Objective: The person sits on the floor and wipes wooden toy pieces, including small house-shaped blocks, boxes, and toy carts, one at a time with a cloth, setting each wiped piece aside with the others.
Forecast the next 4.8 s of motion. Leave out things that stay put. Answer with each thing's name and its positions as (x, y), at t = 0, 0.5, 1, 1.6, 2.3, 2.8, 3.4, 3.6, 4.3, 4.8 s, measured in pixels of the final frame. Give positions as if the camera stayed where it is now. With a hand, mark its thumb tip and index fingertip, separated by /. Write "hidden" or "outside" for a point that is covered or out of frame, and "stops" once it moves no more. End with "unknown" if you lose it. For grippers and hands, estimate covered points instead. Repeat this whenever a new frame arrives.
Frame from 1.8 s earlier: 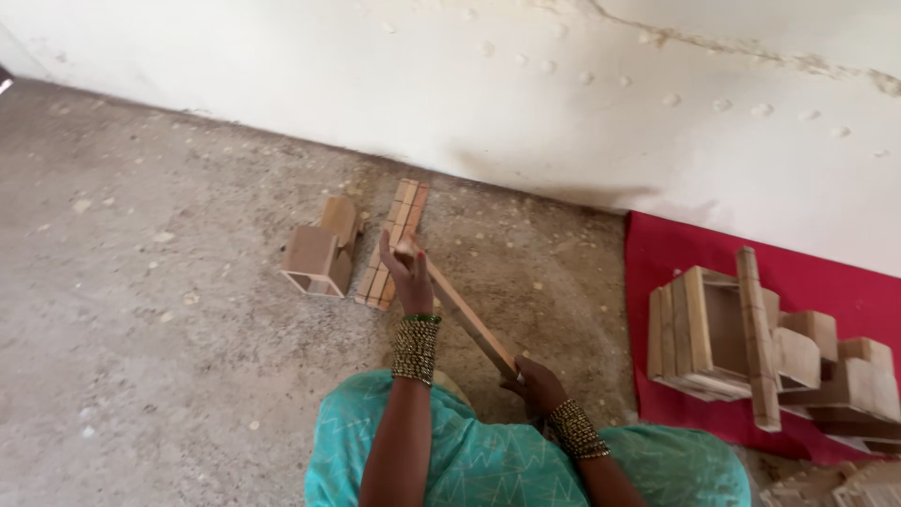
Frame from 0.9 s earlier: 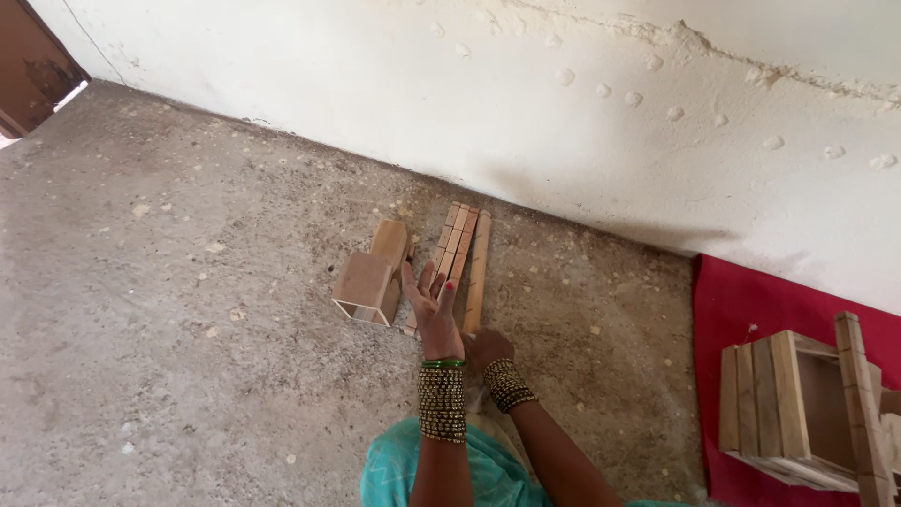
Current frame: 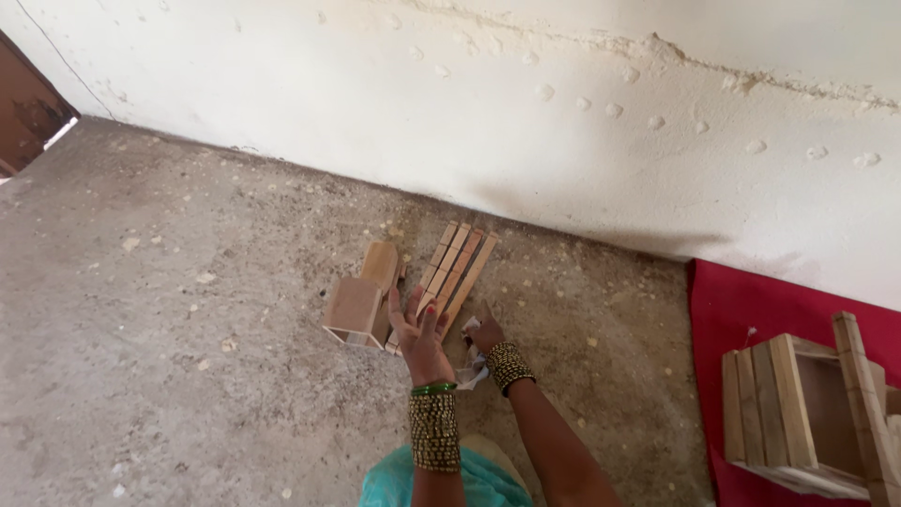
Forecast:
long grooved wooden stick: (466, 287) (457, 264) (456, 281) stops
long grooved wooden stick: (866, 413) (866, 413) (866, 413) (817, 402) (553, 328) (527, 337) (485, 283) (473, 280) (464, 269) (466, 288)
small white cloth: (472, 361) (462, 310) (534, 317) (852, 372) (583, 355) (548, 418) (465, 349) (455, 346) (455, 310) (615, 322)
left hand: (431, 304)/(393, 290) (417, 289)/(397, 287) (417, 295)/(401, 287) (450, 310)/(423, 296) (589, 349)/(573, 315) (545, 330)/(511, 304) (552, 313)/(525, 285) (543, 301)/(518, 274) (549, 296)/(527, 269) (527, 318)/(507, 294)
right hand: (466, 325)/(486, 296) (462, 278)/(466, 243) (538, 261)/(534, 263) (830, 380)/(896, 365) (565, 353)/(584, 333) (550, 403)/(568, 384) (473, 320)/(503, 292) (459, 325)/(478, 300) (462, 297)/(470, 283) (624, 315)/(627, 300)

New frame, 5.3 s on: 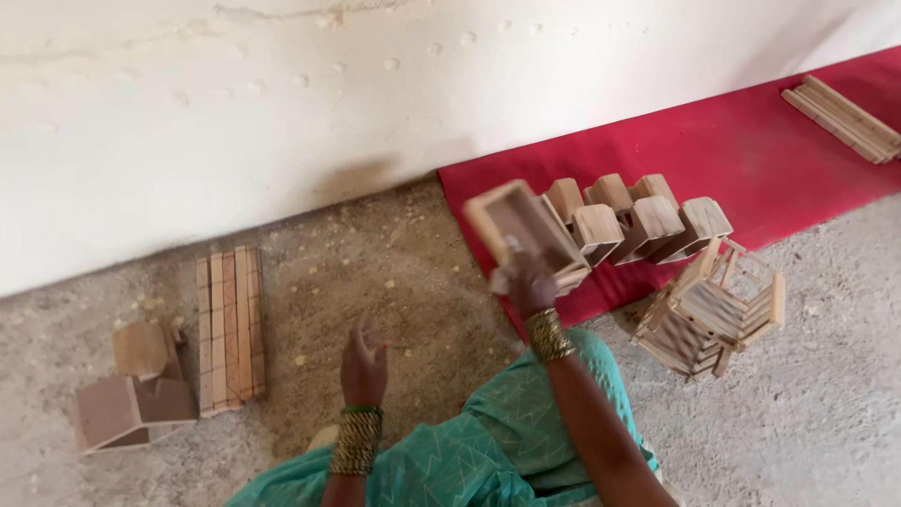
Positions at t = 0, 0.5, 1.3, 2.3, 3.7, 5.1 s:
small white cloth: (503, 272) (447, 321) (344, 299) (425, 241) (471, 296) (395, 325)
shallow wooden tray: (525, 237) (444, 355) (377, 337) (413, 316) (450, 302) (415, 301)
left hand: (385, 337)/(361, 313) (432, 380)/(409, 359) (342, 350)/(365, 342) (378, 326)/(393, 340) (468, 334)/(453, 310) (385, 305)/(381, 316)
right hand: (502, 272)/(506, 259) (484, 301)/(462, 303) (363, 332)/(349, 294) (430, 221)/(418, 224) (478, 280)/(481, 293) (411, 365)/(390, 326)

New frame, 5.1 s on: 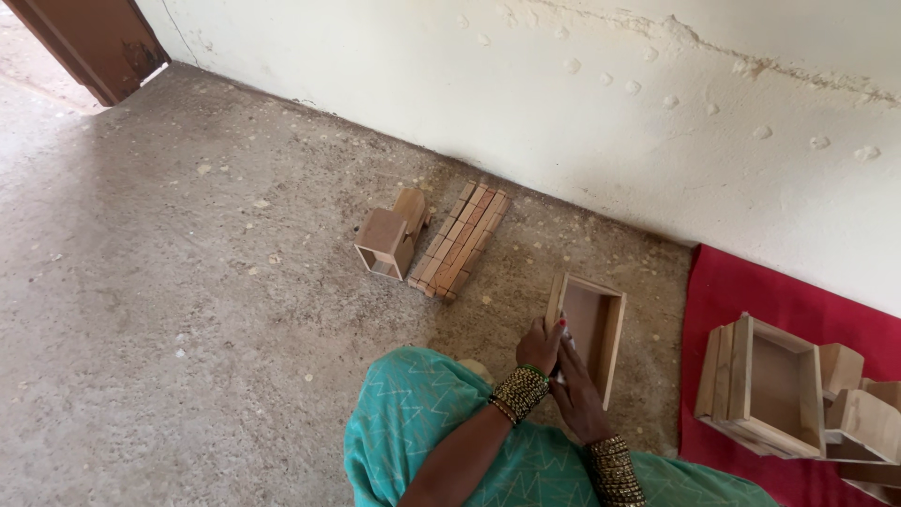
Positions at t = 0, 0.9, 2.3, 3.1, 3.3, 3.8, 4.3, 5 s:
small white cloth: (565, 342) (575, 351) (634, 378) (760, 442) (756, 437) (722, 430) (642, 410) (624, 399)
shallow wooden tray: (586, 338) (599, 331) (561, 349) (593, 352) (594, 353) (604, 356) (645, 348) (645, 348)
shallow wooden tray: (781, 386) (781, 386) (781, 386) (781, 386) (799, 394) (794, 390) (647, 343) (606, 358)
left hand: (563, 321)/(548, 326) (575, 327)/(557, 332) (536, 339)/(507, 329) (560, 357)/(530, 341) (575, 379)/(540, 346) (584, 417)/(572, 361) (590, 386)/(593, 336) (587, 358)/(576, 362)
right hand: (551, 381)/(560, 339) (566, 381)/(569, 343) (655, 388)/(659, 384) (787, 439)/(803, 457) (773, 431)/(775, 431) (726, 415)/(760, 415) (656, 396)/(672, 387) (649, 373)/(666, 350)

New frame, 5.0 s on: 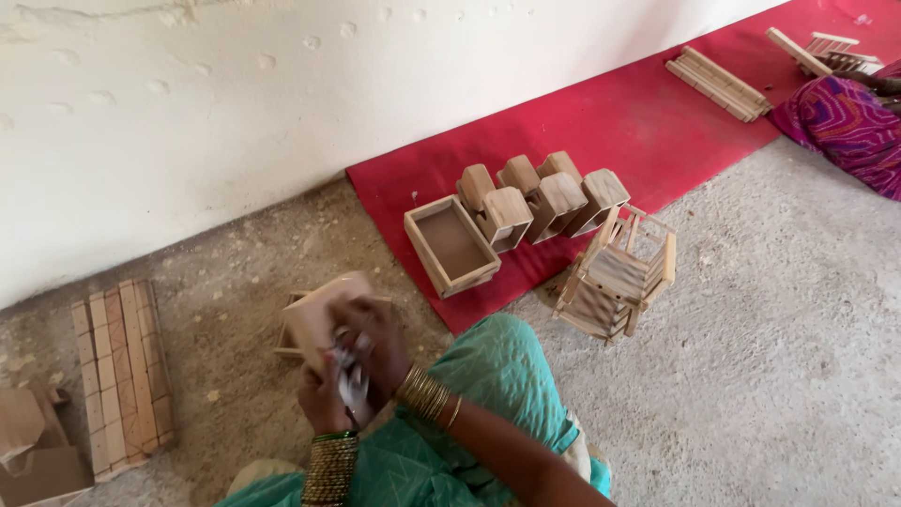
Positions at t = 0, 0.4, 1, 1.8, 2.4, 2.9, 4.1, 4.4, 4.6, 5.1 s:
small white cloth: (351, 373) (302, 376) (305, 307) (332, 371) (348, 363) (363, 342) (356, 348) (368, 352) (371, 348) (359, 314)
shallow wooden tray: (303, 324) (303, 324) (303, 324) (303, 324) (303, 324) (303, 324) (303, 324) (303, 324) (303, 324) (274, 300)
shallow wooden tray: (338, 338) (322, 344) (328, 324) (284, 335) (282, 339) (292, 326) (79, 317) (87, 320) (96, 315) (96, 315)
left hand: (325, 353)/(327, 360) (285, 362)/(314, 354) (296, 364)/(312, 346) (237, 359)/(255, 331) (231, 355)/(226, 351) (321, 335)/(313, 343) (115, 305)/(127, 316) (147, 308)/(90, 331) (247, 317)/(223, 295) (291, 318)/(291, 311)
right hand: (347, 337)/(344, 307) (280, 379)/(264, 336) (287, 330)/(290, 294) (334, 379)/(334, 342) (340, 349)/(340, 334) (360, 343)/(350, 331) (353, 341)/(356, 321) (365, 344)/(365, 326) (373, 338)/(374, 331) (358, 316)/(353, 301)

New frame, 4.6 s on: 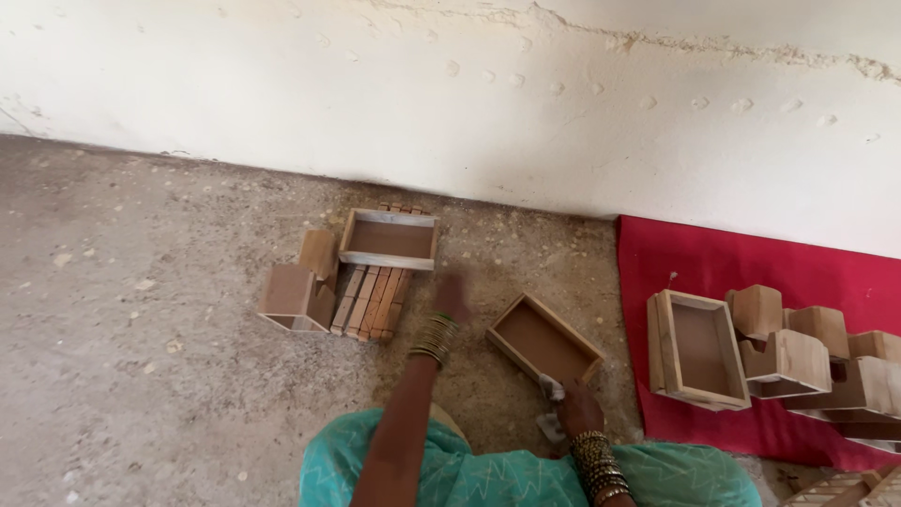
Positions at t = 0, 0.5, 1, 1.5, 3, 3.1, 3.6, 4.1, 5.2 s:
small white cloth: (550, 406) (575, 376) (583, 377) (580, 377) (524, 394) (506, 386) (541, 392) (698, 365) (558, 366)
shallow wooden tray: (545, 345) (521, 314) (384, 300) (386, 286) (397, 315) stops
shallow wooden tray: (704, 349) (704, 349) (704, 349) (704, 349) (536, 330) (530, 329) (559, 336) (612, 385) (397, 258)
left hand: (474, 304)/(468, 275) (510, 332)/(512, 326) (386, 319)/(386, 318) (392, 315)/(386, 311) (506, 345)/(497, 360) (498, 351)/(494, 356) (509, 352)/(517, 380) (586, 404)/(567, 405) (387, 295)/(394, 269)
right hand: (559, 399)/(562, 392) (573, 377)/(578, 360) (584, 376)/(592, 363) (584, 371)/(589, 361) (520, 400)/(521, 367) (502, 410)/(497, 371) (526, 403)/(551, 357) (707, 363)/(688, 346) (564, 350)/(559, 360)

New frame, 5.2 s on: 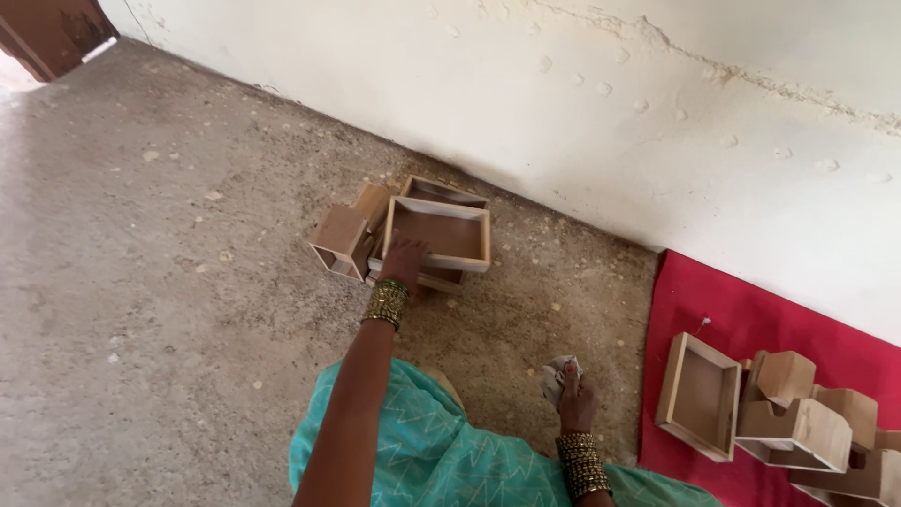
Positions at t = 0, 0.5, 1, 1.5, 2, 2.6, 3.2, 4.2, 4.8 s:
small white cloth: (560, 376) (572, 376) (683, 390) (613, 375) (629, 376) (626, 374) (614, 374) (546, 371) (545, 353)
shallow wooden tray: (436, 234) (428, 243) (422, 247) (428, 252) stops
shallow wooden tray: (700, 396) (700, 396) (699, 399) (598, 342) (554, 359) (557, 403) (544, 358) (517, 359) (529, 394)
left hand: (417, 266)/(430, 244) (405, 257)/(411, 254) (408, 273)/(405, 257) (501, 320)/(512, 299) (543, 366)/(520, 356) (534, 376)/(526, 398) (503, 337)/(513, 364) (497, 314)/(491, 301) (523, 335)/(514, 325)
right hand: (571, 363)/(563, 371) (584, 363)/(576, 367) (678, 379)/(695, 387) (596, 374)/(614, 384) (626, 364)/(624, 376) (610, 366)/(644, 341) (601, 363)/(609, 352) (524, 378)/(542, 353) (512, 389)/(508, 359)

